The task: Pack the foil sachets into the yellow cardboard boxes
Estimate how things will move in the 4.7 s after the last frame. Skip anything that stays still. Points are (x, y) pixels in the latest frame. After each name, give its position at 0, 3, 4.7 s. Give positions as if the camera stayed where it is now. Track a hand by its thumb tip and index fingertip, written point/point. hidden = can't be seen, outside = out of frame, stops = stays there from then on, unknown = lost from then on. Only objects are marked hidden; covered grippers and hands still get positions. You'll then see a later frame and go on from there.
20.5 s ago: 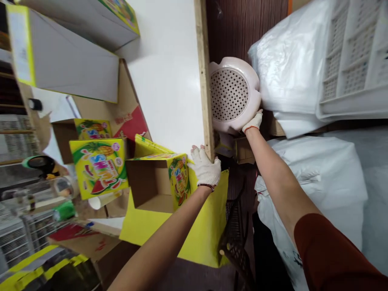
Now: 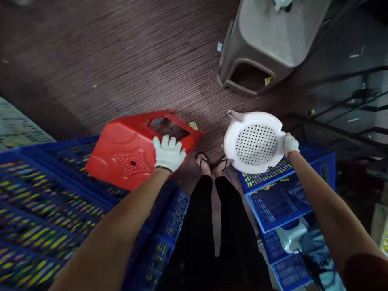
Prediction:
pale pink round plastic stool: hidden (252, 147) (286, 94)
red plastic stool: (138, 151) (138, 138) (138, 138)
left hand: (183, 151)/(178, 149) (259, 73)/(254, 83) (285, 83)/(278, 80)

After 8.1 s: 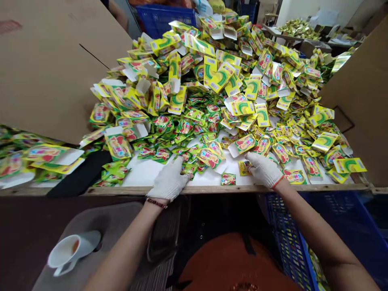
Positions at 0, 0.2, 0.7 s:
yellow foil sachet: (245, 168) (242, 168) (225, 173)
green foil sachet: (189, 169) (180, 167) (209, 174)
left hand: (190, 173)/(185, 162) (184, 170)/(180, 168) (212, 171)/(213, 172)
right hand: (248, 165)/(244, 159) (248, 170)/(245, 163) (227, 173)/(225, 173)

